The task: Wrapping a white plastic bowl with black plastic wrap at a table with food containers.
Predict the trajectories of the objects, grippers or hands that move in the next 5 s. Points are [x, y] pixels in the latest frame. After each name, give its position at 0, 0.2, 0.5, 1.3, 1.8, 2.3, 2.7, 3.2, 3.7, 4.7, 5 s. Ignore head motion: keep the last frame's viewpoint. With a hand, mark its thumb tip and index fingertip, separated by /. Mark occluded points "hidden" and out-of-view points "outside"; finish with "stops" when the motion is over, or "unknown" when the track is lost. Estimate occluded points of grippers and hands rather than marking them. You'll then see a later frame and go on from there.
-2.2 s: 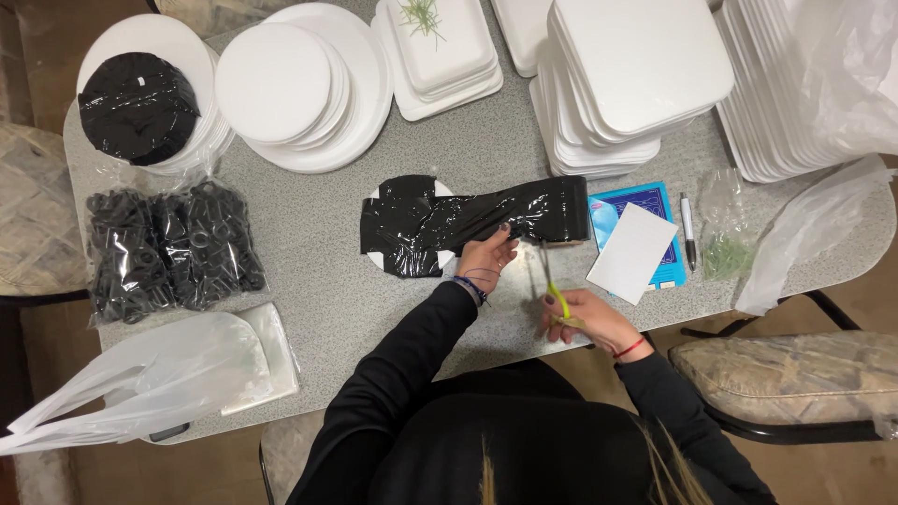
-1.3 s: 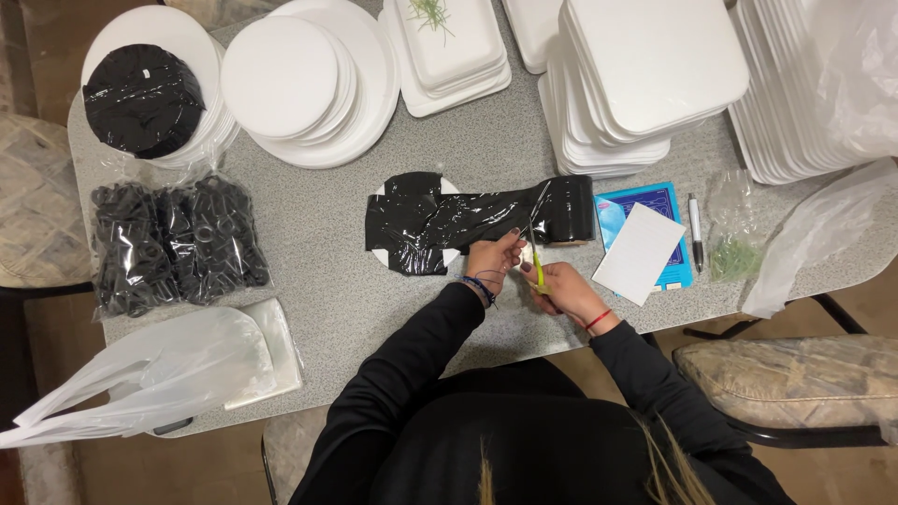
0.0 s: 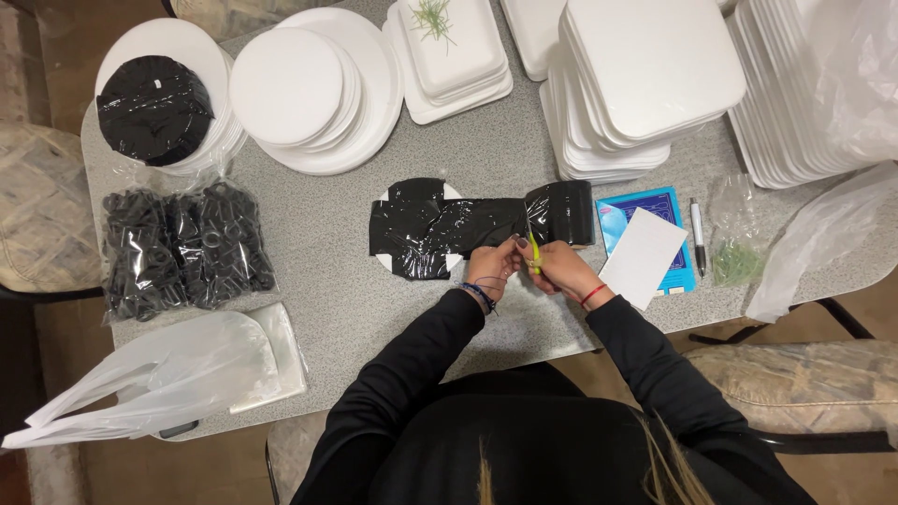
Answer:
yellow-green handled scissors: [532, 243] [532, 242] [538, 243] [540, 244] [539, 243] [538, 240] [536, 234] [537, 227] [537, 226] [537, 285] [535, 298]
left hand: [512, 238]/[517, 247] [512, 237]/[517, 246] [506, 246]/[500, 272] [518, 220]/[535, 181] [516, 211]/[527, 168] [514, 212]/[523, 169] [515, 214]/[521, 175] [516, 217]/[525, 178] [514, 223]/[522, 186] [503, 208]/[533, 167] [503, 207]/[532, 170]
right hand: [521, 241]/[534, 273] [522, 238]/[535, 272] [530, 241]/[543, 271] [534, 247]/[540, 278] [530, 250]/[539, 276] [528, 244]/[541, 271] [527, 239]/[543, 263] [530, 232]/[541, 254] [530, 233]/[536, 256] [544, 301]/[556, 289] [527, 248]/[542, 236]

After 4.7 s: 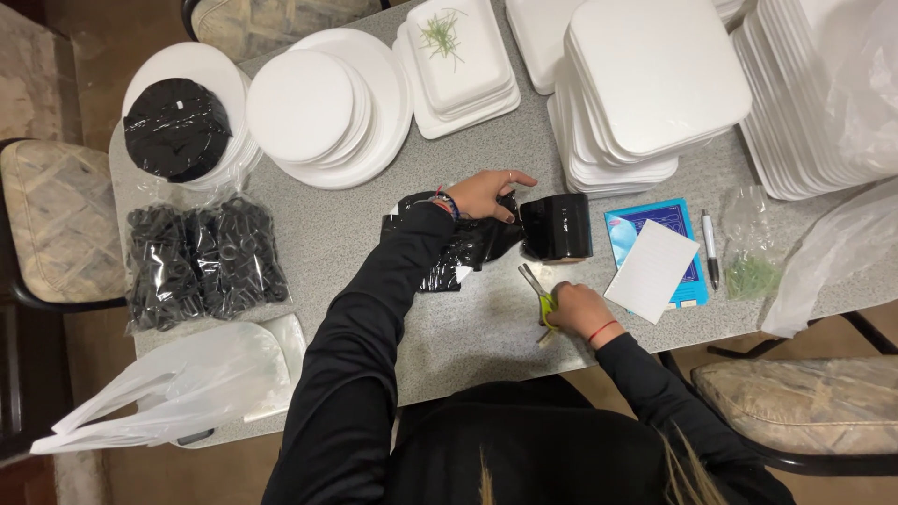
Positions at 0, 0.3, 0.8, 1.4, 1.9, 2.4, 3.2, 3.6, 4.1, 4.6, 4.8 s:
white bowl partly covered in black wrap: [434, 245] [434, 245] [434, 245] [437, 290] [422, 315] [451, 338] [458, 352] [462, 336] [399, 326] [383, 377] [385, 366]
left hand: [506, 221]/[536, 181] [506, 221]/[534, 184] [477, 218]/[496, 165] [437, 272]/[455, 227] [435, 303]/[430, 251] [449, 334]/[438, 286] [450, 348]/[445, 284] [445, 351]/[434, 289] [406, 311]/[372, 274] [417, 320]/[383, 277] [415, 317]/[384, 277]
right hand: [549, 313]/[562, 302] [530, 262]/[545, 250] [508, 228]/[518, 230] [500, 211]/[506, 210] [472, 207]/[472, 202] [466, 225]/[462, 225] [465, 295]/[461, 298] [475, 281]/[468, 284] [523, 236]/[511, 215] [464, 266]/[446, 239] [452, 263]/[437, 228]

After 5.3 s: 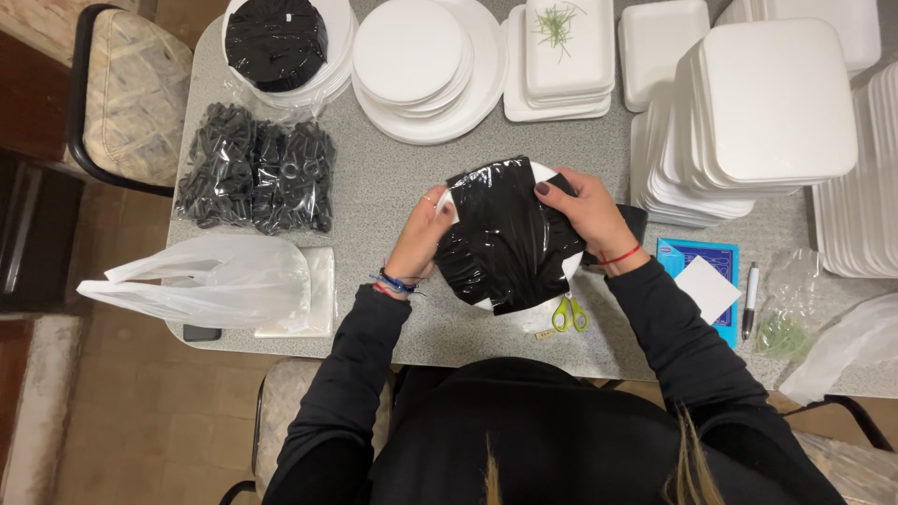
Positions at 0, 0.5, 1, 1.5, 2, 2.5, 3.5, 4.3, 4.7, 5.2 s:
white bowl partly covered in black wrap: [508, 236] [508, 199] [495, 200] [497, 212] [454, 213] [486, 218] [469, 218] [479, 252] stops
roll of black plastic wrap: [630, 227] [630, 227] [630, 227] [630, 227] [604, 232] [610, 240] [563, 241] [540, 242] [539, 236] [579, 197]
left hand: [455, 210]/[460, 189] [397, 224]/[462, 196] [408, 207]/[441, 187] [474, 215]/[448, 162] [442, 219]/[416, 190] [474, 226]/[455, 191] [447, 216]/[427, 188] [516, 225]/[513, 220] [497, 198]/[494, 201] [548, 106]/[539, 103]
right hand: [539, 190]/[533, 186] [564, 173]/[548, 175] [553, 191]/[541, 186] [552, 194]/[542, 192] [625, 233]/[661, 235] [610, 241]/[619, 240] [586, 248]/[560, 239] [542, 255]/[545, 232] [551, 256]/[545, 227] [632, 204]/[582, 159]

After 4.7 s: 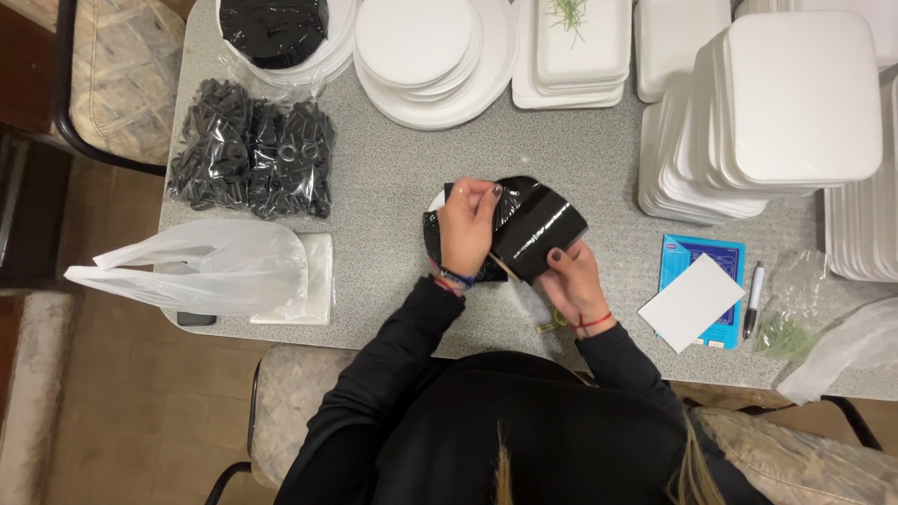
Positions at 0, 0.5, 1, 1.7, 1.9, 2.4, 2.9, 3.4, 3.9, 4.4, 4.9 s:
white bowl partly covered in black wrap: [463, 229] [463, 229] [463, 229] [463, 229] [463, 229] [463, 229] [463, 229] [463, 229] [458, 206] [471, 208] [476, 207]
roll of black plastic wrap: [539, 233] [585, 197] [563, 238] [540, 246] [532, 242] [501, 232] [491, 226] [484, 221] [492, 229] [504, 238] [521, 247]
left hand: [495, 190]/[492, 192] [556, 99]/[546, 94] [565, 113]/[553, 110] [391, 106]/[389, 107] [384, 124]/[383, 125] [392, 143]/[390, 145] [393, 145]/[386, 147] [384, 141]/[373, 127] [443, 191]/[435, 173] [453, 190]/[445, 178] [455, 185]/[458, 181]
right hand: [550, 251]/[544, 220] [637, 203]/[587, 152] [604, 239]/[560, 189] [574, 259]/[550, 231] [564, 240]/[540, 223] [505, 224]/[524, 202] [484, 205]/[516, 209] [483, 204]/[515, 212] [493, 215]/[522, 217] [511, 228]/[532, 222] [531, 244]/[543, 226]

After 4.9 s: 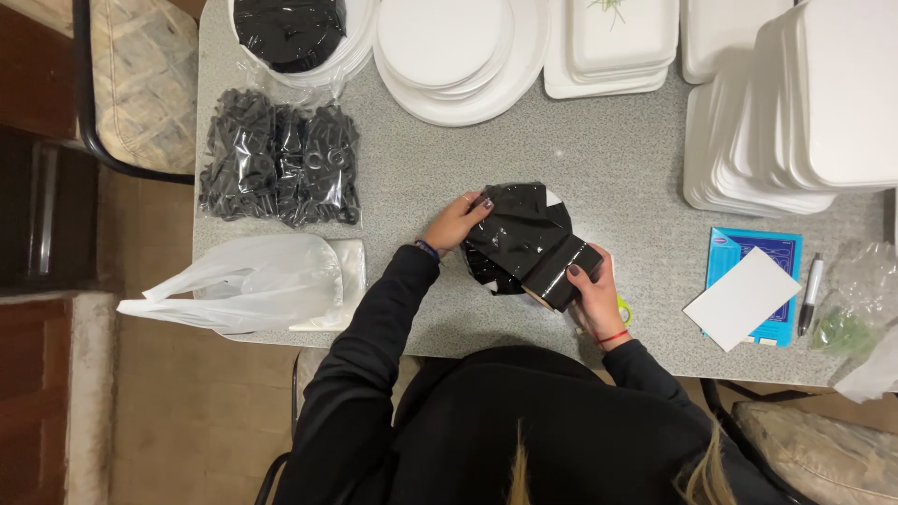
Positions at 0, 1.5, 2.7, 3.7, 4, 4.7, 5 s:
white bowl partly covered in black wrap: [516, 237] [508, 228] [495, 220] [531, 219] [519, 207] [491, 183] [485, 184]
roll of black plastic wrap: [563, 272] [595, 235] [604, 232] [601, 235] [577, 221] [540, 218] [531, 220]
left hand: [489, 205]/[491, 198] [481, 215]/[460, 172] [447, 198]/[445, 162] [468, 198]/[447, 157] [471, 213]/[491, 177] [504, 221]/[487, 193] [487, 225]/[477, 204]
right hand: [573, 267]/[584, 246] [579, 227]/[610, 190] [607, 226]/[596, 194] [597, 216]/[571, 197] [571, 205]/[566, 177] [521, 225]/[593, 164] [538, 240]/[531, 203]

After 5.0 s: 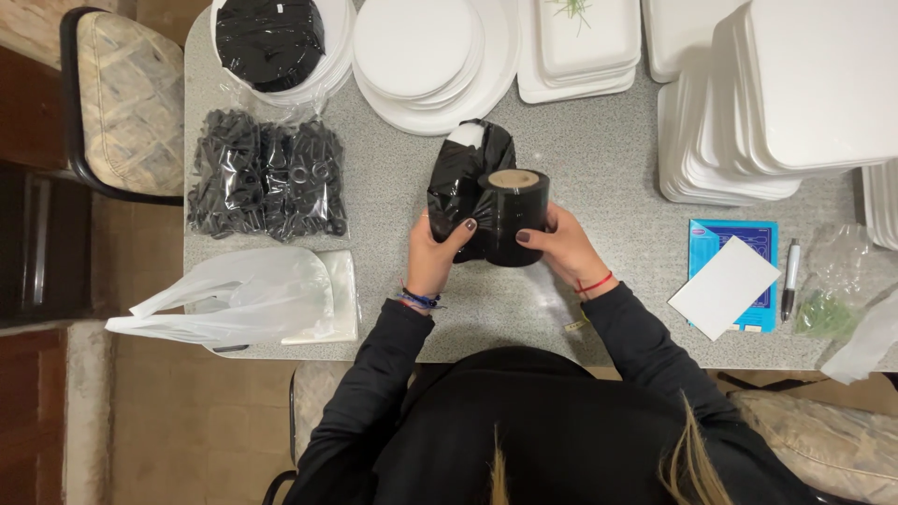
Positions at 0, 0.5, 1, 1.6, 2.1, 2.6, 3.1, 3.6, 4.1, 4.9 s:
white bowl partly covered in black wrap: [469, 185] [446, 190] [468, 187] [469, 165] [464, 164] [474, 180] [468, 197] [467, 190] [487, 206] [509, 231]
roll of black plastic wrap: [514, 216] [529, 234] [557, 200] [563, 122] [569, 115] [555, 140] [568, 162] [605, 126] [576, 174] [580, 154]
left hand: [470, 223]/[459, 203] [448, 244]/[432, 223] [458, 241]/[451, 226] [442, 161]/[450, 151] [439, 162]/[445, 156] [447, 181]/[455, 171] [432, 199]/[440, 191] [426, 198]/[437, 187] [425, 214]/[446, 201] [483, 169]/[461, 104]
right hand: [521, 234]/[513, 200] [498, 276]/[557, 211] [531, 242]/[597, 158] [531, 132]/[587, 80] [525, 133]/[591, 60] [517, 158]/[589, 88] [569, 168]/[562, 138] [582, 146]/[610, 82] [573, 175]/[566, 156] [574, 159]/[570, 134]

